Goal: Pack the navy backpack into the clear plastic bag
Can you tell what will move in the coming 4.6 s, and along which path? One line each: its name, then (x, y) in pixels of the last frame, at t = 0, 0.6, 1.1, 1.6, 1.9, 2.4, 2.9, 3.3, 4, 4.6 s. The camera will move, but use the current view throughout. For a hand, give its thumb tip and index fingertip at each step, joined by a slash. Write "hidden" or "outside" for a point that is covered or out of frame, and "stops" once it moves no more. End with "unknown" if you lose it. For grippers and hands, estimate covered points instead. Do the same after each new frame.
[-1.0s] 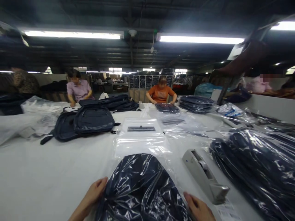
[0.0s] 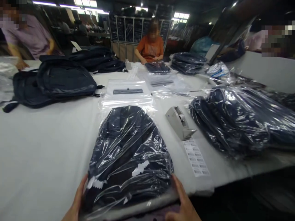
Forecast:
navy backpack in clear plastic bag: (130, 152) (133, 143) (132, 151) (136, 152) (136, 149) (135, 149) (134, 151) (134, 147) (133, 152) (134, 153)
left hand: (96, 204)/(87, 174) (85, 189)/(86, 181) (88, 207)/(92, 201) (101, 182)/(102, 185) (99, 182)/(104, 184) (94, 200)/(96, 191) outside/(142, 216) (145, 194)/(147, 195) (142, 209)/(145, 210) (119, 192)/(123, 184)
right hand: (169, 201)/(176, 173) (179, 169)/(177, 168) (146, 199)/(141, 190) (130, 180)/(124, 171) (116, 177)/(103, 171) (123, 179)/(110, 176) (148, 189)/(138, 167) (146, 186)/(136, 172) (152, 193)/(145, 170) (155, 181)/(158, 162)

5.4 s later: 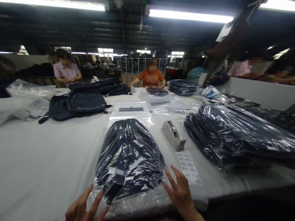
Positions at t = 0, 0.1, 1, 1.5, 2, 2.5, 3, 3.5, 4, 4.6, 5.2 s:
navy backpack in clear plastic bag: (130, 156) (130, 156) (129, 152) (129, 152) (127, 155) (126, 156) (127, 155) (127, 155) (128, 152) (128, 150) (127, 149)
right hand: (167, 179)/(166, 171) (167, 179)/(163, 173) (173, 183)/(163, 189) (171, 185)/(165, 188) (175, 200)/(166, 195) (159, 204)/(151, 202) (158, 205)/(152, 204) (156, 189)/(153, 189) (158, 163)/(164, 171) (163, 151)/(164, 155) (128, 177)/(127, 176)

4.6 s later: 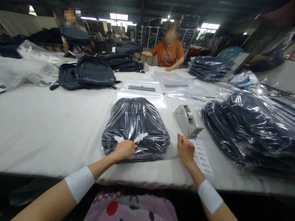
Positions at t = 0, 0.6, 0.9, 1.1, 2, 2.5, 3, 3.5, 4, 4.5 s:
left hand: (136, 146)/(132, 150) (125, 147)/(127, 145) (90, 166)/(105, 156) (100, 161)/(111, 165) (101, 145)/(99, 153) (95, 142)/(95, 142) (142, 187)/(136, 179) (144, 154)/(143, 154) (143, 155)/(150, 150) (145, 156)/(154, 149)
right hand: (176, 135)/(175, 139) (133, 153)/(132, 151) (132, 150)/(132, 152) (131, 151)/(132, 153) (133, 145)/(137, 150) (129, 145)/(138, 149) (130, 144)/(138, 149) (154, 131)/(153, 130) (167, 144)/(170, 151) (205, 131)/(202, 133)

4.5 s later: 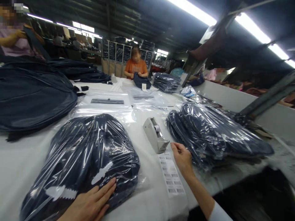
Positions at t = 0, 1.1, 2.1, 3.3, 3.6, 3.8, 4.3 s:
piece of clear tape: (170, 143) (166, 155) (112, 175) (85, 184) hidden hidden hidden
left hand: (106, 202)/(118, 186) (105, 200)/(118, 185) (102, 203)/(114, 185) (77, 156)/(90, 153) outside/(66, 178) outside/(47, 219) (35, 210)/outside
right hand: (168, 145)/(167, 145) (169, 153)/(170, 160) (115, 183)/(116, 182) (76, 207)/(85, 185) (77, 200)/(85, 193) (76, 197)/(84, 194) (78, 191)/(84, 194)

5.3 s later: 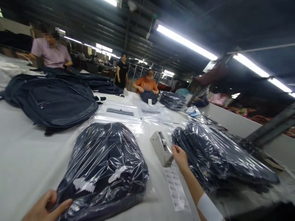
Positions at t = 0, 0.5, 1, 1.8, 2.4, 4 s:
piece of clear tape: hidden hidden (173, 165) (123, 181) (73, 187) hidden

